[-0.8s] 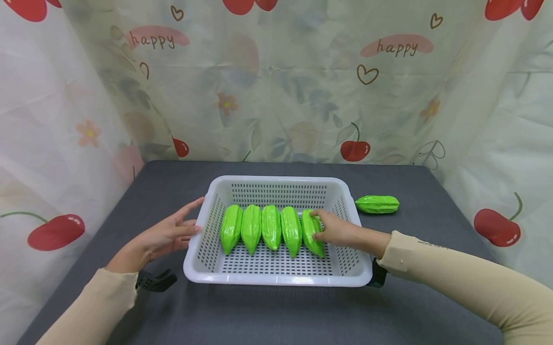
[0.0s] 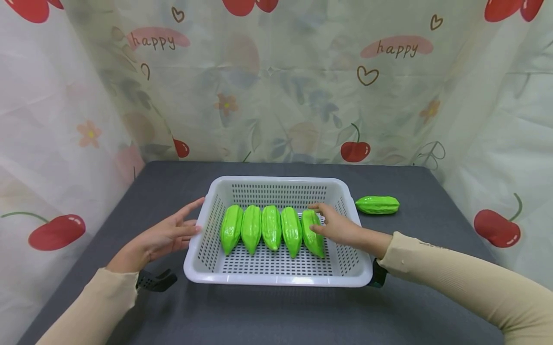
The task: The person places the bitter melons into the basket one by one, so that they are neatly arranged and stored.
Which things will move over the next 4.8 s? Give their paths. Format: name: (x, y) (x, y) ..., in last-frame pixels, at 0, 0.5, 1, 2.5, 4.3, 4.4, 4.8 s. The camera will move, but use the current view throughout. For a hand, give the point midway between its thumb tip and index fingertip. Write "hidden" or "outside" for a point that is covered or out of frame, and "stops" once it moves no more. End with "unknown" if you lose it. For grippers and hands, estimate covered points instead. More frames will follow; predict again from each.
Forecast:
right hand: (308, 214) (307, 211) (314, 212) (386, 167) (381, 202) (382, 201) (386, 197)

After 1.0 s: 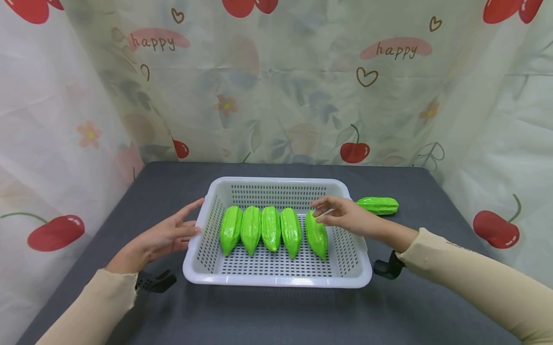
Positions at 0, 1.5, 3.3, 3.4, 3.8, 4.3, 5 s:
green bitter melon: (378, 205) (378, 205) (377, 205) (378, 204) (380, 203) (387, 193) (390, 170)
right hand: (314, 212) (385, 168) (381, 203) (381, 202) (385, 198) (392, 184) (399, 163)

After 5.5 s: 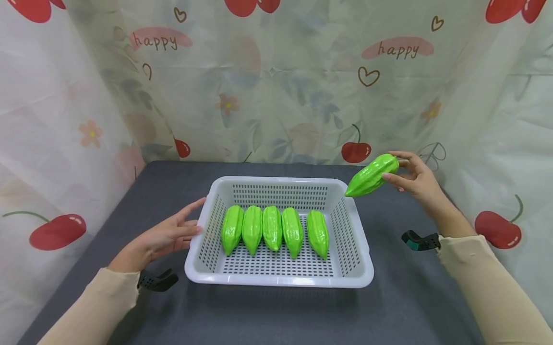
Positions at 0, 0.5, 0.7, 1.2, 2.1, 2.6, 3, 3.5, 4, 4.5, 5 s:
green bitter melon: (372, 175) (353, 192) (348, 199) (339, 212) (333, 223) stops
right hand: (382, 165) (360, 179) (354, 184) (341, 196) (331, 207) (331, 210) (330, 210) (329, 212) stops

